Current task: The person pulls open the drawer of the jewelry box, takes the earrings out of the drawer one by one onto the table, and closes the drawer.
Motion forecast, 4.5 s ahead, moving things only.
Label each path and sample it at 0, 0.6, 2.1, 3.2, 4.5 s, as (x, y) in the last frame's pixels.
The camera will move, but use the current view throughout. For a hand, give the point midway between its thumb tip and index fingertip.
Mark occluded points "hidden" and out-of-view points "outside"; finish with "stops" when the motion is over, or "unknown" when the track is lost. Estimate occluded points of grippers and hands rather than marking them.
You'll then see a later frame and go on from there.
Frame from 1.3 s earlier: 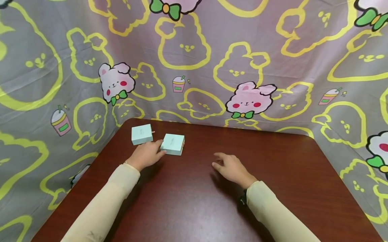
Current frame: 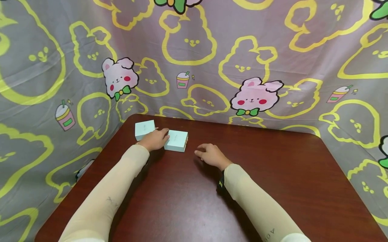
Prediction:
mint green jewelry box with sliding drawer: (176, 141) (176, 141) (179, 143) (182, 147) (186, 153)
left hand: (168, 133) (171, 130) (174, 133) (177, 138) (181, 143)
right hand: (195, 150) (188, 149) (187, 152) (189, 155) (194, 162)

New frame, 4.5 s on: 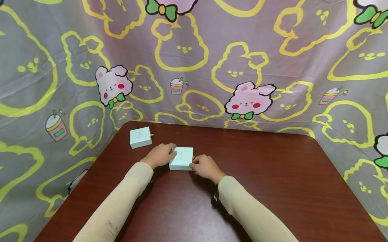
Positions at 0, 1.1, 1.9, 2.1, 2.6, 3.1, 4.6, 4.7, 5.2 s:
mint green jewelry box with sliding drawer: (181, 159) (185, 164) (189, 166) (190, 167) (193, 170) (195, 173) (202, 181) (202, 182) (204, 184)
left hand: (176, 149) (180, 155) (184, 158) (185, 159) (187, 162) (189, 165) (195, 173) (196, 173) (198, 176)
right hand: (190, 167) (195, 173) (199, 176) (200, 178) (203, 181) (205, 185) (212, 193) (213, 194) (215, 197)

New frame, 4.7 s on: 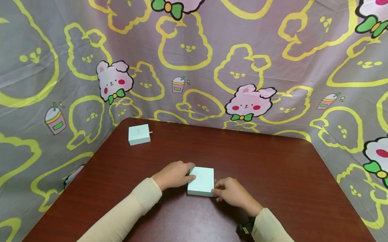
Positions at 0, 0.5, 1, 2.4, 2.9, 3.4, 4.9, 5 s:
mint green jewelry box with sliding drawer: (201, 182) (203, 184) (205, 186) stops
left hand: (195, 173) (197, 176) (199, 178) (200, 179) (199, 182) (199, 184) stops
right hand: (211, 193) (214, 197) (216, 199) (219, 197) (221, 191) stops

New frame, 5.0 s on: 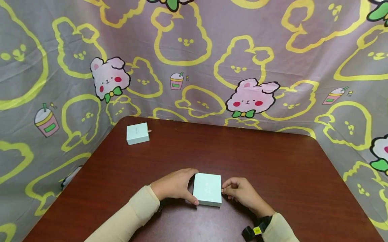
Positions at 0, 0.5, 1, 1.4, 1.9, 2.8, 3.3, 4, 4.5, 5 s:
right hand: (222, 190) (223, 192) (223, 192) (223, 192) (224, 192) (225, 192) (226, 192) (229, 192) (233, 193) (235, 193)

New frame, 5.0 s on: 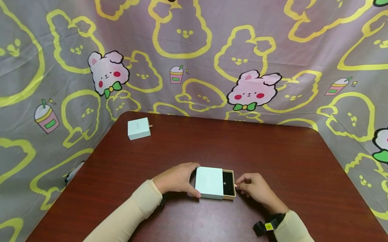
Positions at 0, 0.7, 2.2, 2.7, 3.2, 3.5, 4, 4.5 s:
right hand: (237, 187) (240, 187) (244, 187) (245, 187) (244, 187) (244, 186) (247, 185) (249, 181)

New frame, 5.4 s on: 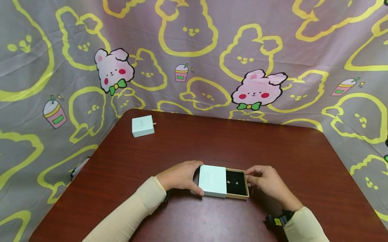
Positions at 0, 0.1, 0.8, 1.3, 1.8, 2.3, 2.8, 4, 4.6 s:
right hand: (245, 176) (243, 177) (238, 179) (237, 179) (236, 180) (234, 182) stops

